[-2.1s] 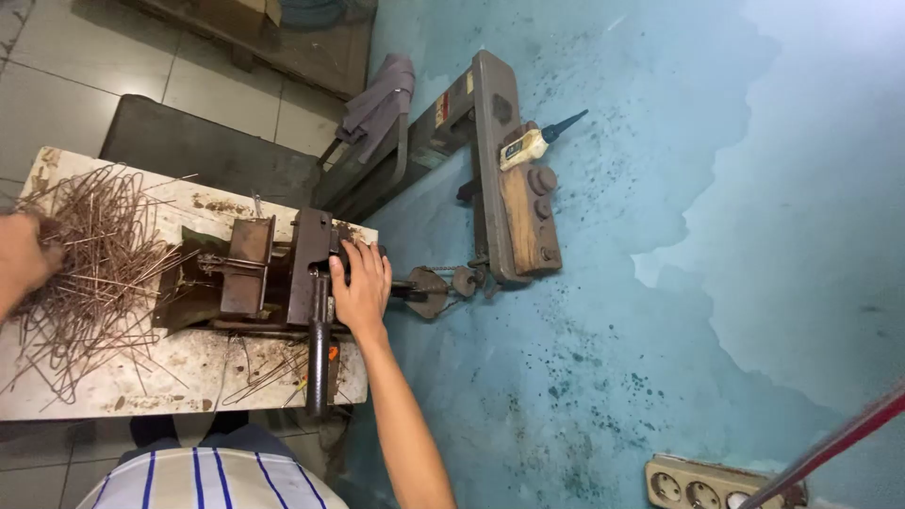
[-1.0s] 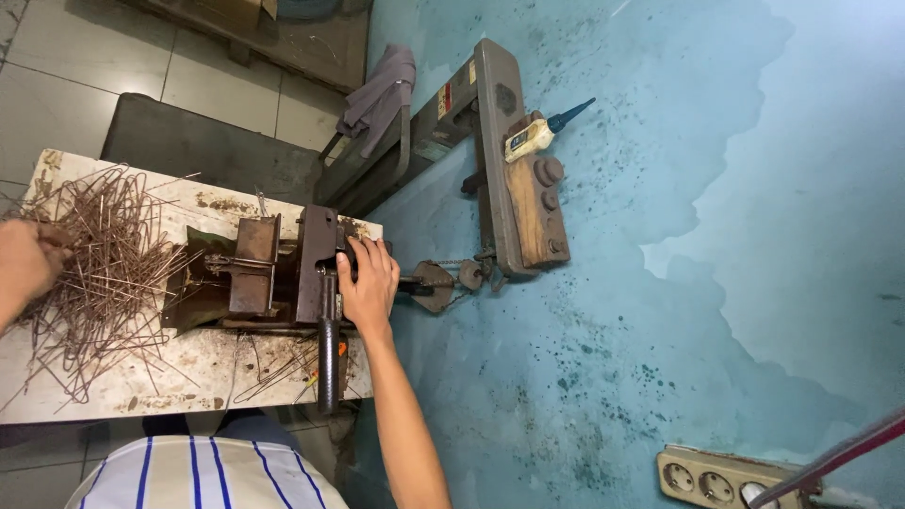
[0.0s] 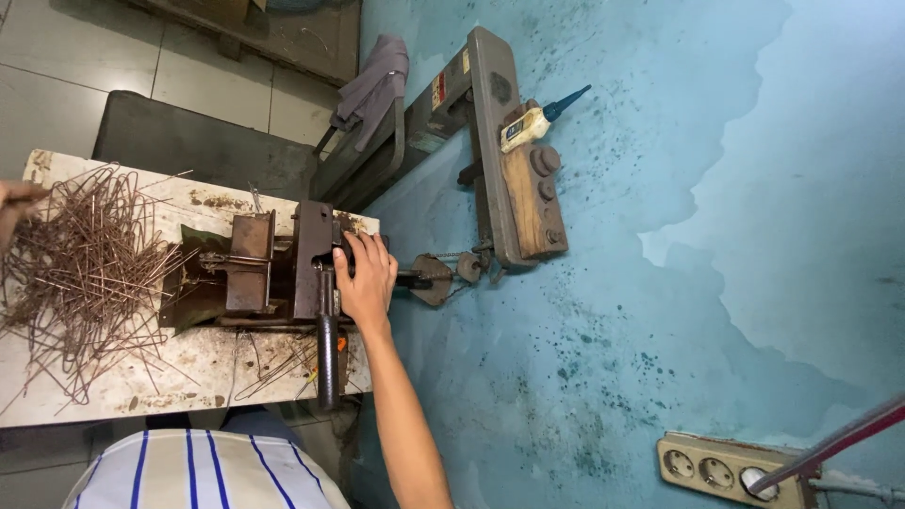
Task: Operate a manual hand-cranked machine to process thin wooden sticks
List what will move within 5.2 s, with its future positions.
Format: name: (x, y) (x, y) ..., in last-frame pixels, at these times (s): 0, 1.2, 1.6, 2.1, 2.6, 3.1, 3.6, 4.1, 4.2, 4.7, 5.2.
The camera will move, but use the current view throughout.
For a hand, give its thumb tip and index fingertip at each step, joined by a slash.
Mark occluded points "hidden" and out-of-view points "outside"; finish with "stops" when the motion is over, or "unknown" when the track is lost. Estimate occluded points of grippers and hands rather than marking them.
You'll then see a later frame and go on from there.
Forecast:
thin bent brown stick (wire-like): hidden (278, 255) (234, 244) (253, 236) (297, 238) (359, 233) (351, 223) stops
hinged metal press lever with black handle: (324, 307) (324, 307) (324, 307) (324, 307) (324, 307) (324, 307) (324, 307) (338, 280) (342, 256) (334, 141) (325, 122)
left hand: (50, 199)/(60, 182) (232, 262)/(245, 251) (199, 253)/(203, 240) (221, 238)/(219, 230) (273, 242)/(272, 216) (291, 304)/(292, 226) (293, 332)/(312, 204) (316, 295)/(317, 209) (323, 267)/(319, 203) (311, 137)/(297, 175) (298, 115)/(296, 166)
right hand: (338, 253)/(345, 235) (342, 256)/(345, 249) (299, 371)/(337, 318) (356, 282)/(361, 264) (338, 250)/(334, 240) (374, 263)/(371, 250) (367, 251)/(363, 241) stops

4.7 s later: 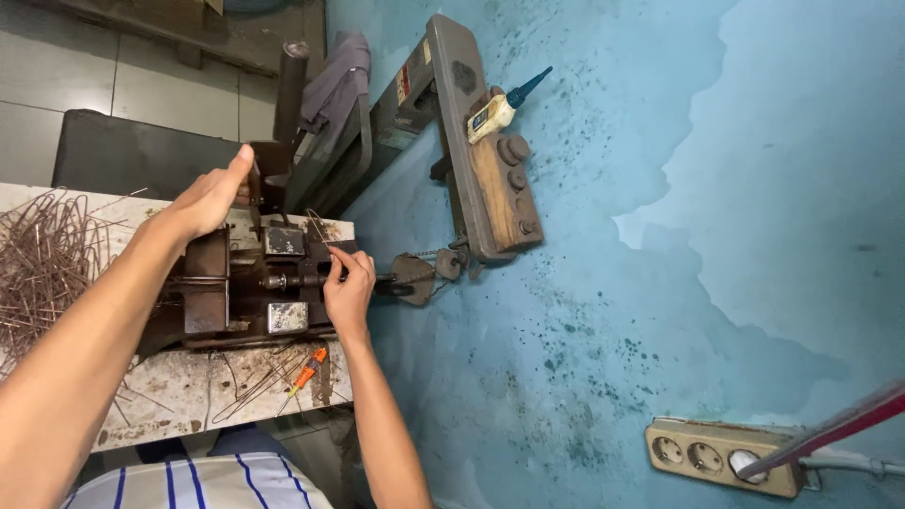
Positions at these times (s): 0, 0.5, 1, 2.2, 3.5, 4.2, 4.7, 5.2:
thin bent brown stick (wire-like): (320, 229) (322, 229) (241, 262) (238, 284) (226, 281) (224, 287) (219, 288) (217, 282)
hinged metal press lever with black handle: (283, 144) (271, 123) (263, 123) stops
left hand: (253, 142)/(249, 183) (235, 119)/(246, 173) (196, 246)/(203, 222) (206, 322)/(220, 282) (198, 311)/(211, 283) (173, 305)/(211, 282) (234, 317)/(212, 289) (239, 325)/(236, 277)
right hand: (336, 258)/(330, 252) (335, 256)/(334, 248) (293, 278)/(286, 270) (263, 281)/(262, 272) (290, 296)/(245, 271) (255, 346)/(238, 334) (225, 355)/(236, 362) (297, 311)/(301, 307)

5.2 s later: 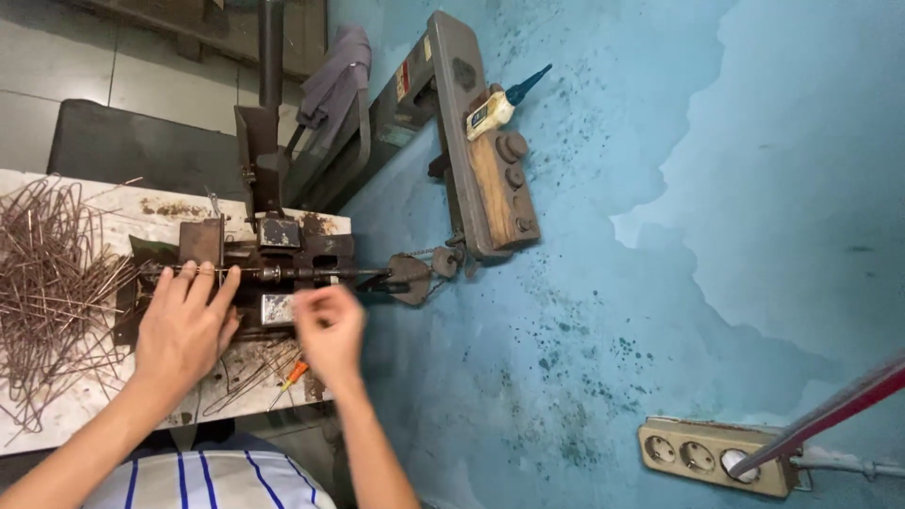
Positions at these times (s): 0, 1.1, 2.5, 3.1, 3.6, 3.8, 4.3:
left hand: (238, 313)/(236, 265) (247, 314)/(238, 257) (225, 297)/(229, 261) (242, 295)/(233, 256) (207, 311)/(218, 259) (201, 286)/(210, 256) (214, 272)/(221, 259)
right hand: (297, 300)/(301, 297) (379, 247)/(392, 270) (387, 243)/(389, 275) (374, 245)/(375, 254) (230, 320)/(236, 288) (243, 310)/(237, 287) (242, 307)/(240, 286)

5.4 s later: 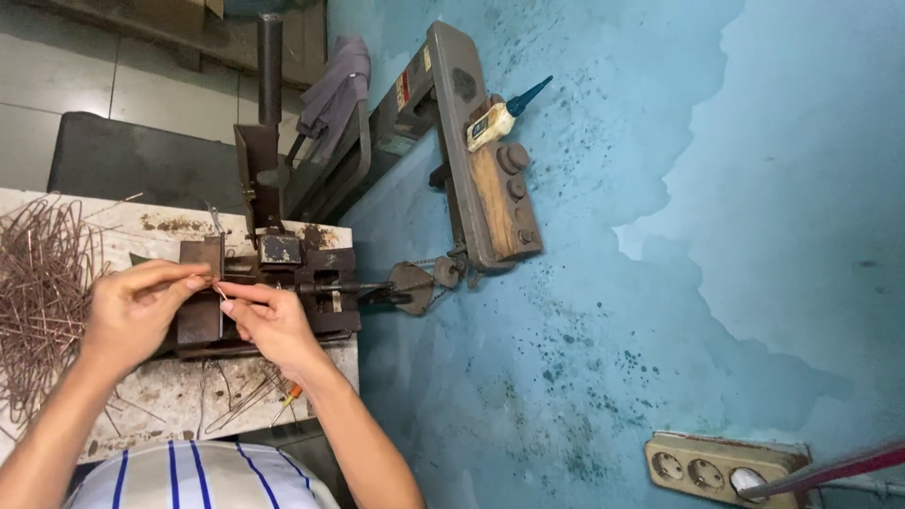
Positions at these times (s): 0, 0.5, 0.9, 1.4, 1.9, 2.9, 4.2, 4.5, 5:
left hand: (198, 284)/(204, 271) (188, 277)/(194, 273) (191, 286)/(199, 281) (181, 296)/(183, 279) (190, 305)/(202, 291) (186, 325)/(209, 291) (238, 324)/(213, 282) (237, 330)/(233, 277) (237, 336)/(234, 276)
right hand: (223, 306)/(215, 285) (236, 307)/(222, 287) (244, 321)/(226, 303) (279, 289)/(264, 285) (274, 291)/(252, 280) (262, 306)/(229, 283) (257, 370)/(270, 311) (384, 296)/(410, 285) (380, 277)/(389, 281)

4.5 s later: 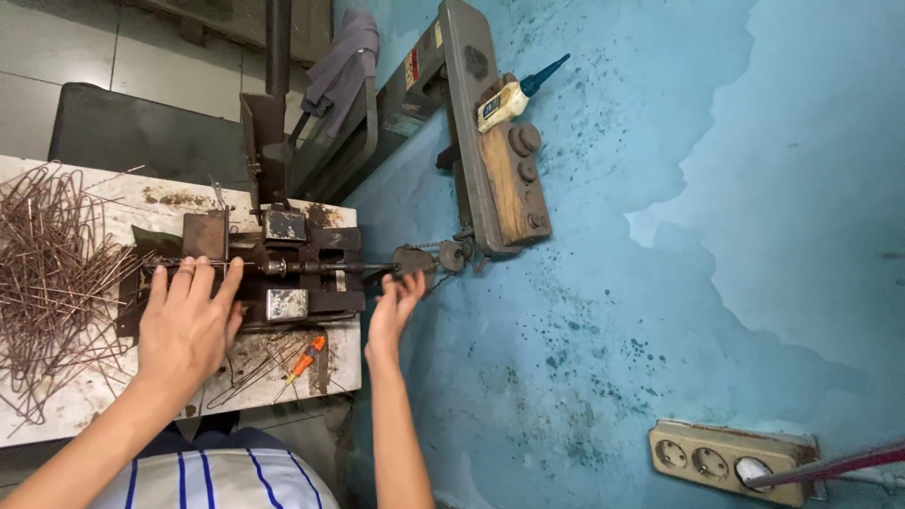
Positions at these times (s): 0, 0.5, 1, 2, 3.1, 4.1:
metal hand crank with shaft: (387, 273) (384, 286) (386, 292) (382, 281) (379, 272) (377, 284)
left hand: (240, 309)/(237, 255) (240, 315)/(237, 254) (243, 312)/(236, 256) (247, 309)/(224, 238) stops
right hand: (389, 279)/(416, 270) (385, 261)/(393, 264) (384, 258)/(398, 260) (373, 263)/(376, 268) (362, 254)/(367, 252) (355, 256)/(363, 265)

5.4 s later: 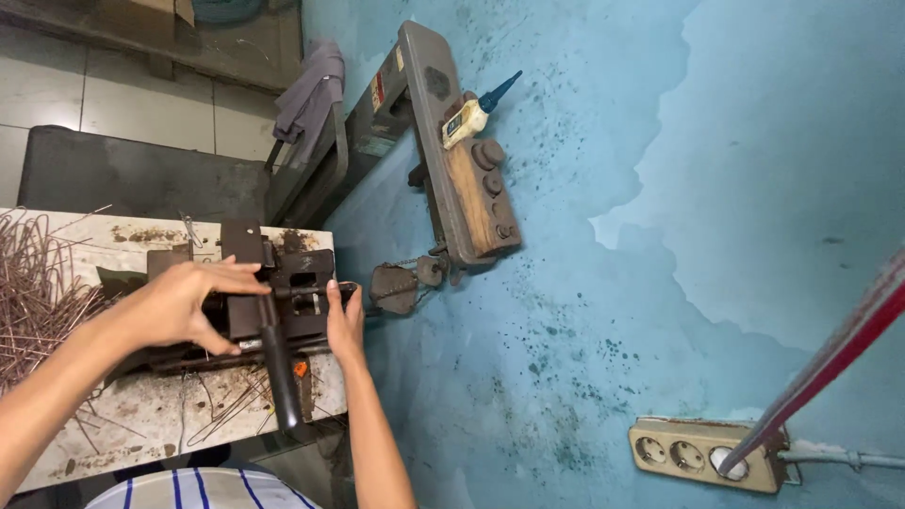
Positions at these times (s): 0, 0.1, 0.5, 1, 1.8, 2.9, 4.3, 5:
metal hand crank with shaft: (351, 296) (352, 296) (354, 300) (366, 329) (376, 300) (382, 283) (380, 296) (354, 327)
left hand: (231, 354)/(269, 290) (226, 362)/(266, 299) (258, 356)/(255, 253) (264, 358)/(248, 238) (244, 348)/(235, 235) (297, 410)/(284, 413) stops
right hand: (337, 283)/(356, 286) (349, 286)/(357, 287) (344, 334)/(343, 308) (393, 378)/(378, 375) (410, 304)/(406, 311) (414, 285)/(407, 281) (422, 306)/(412, 305) (377, 374)/(365, 369)

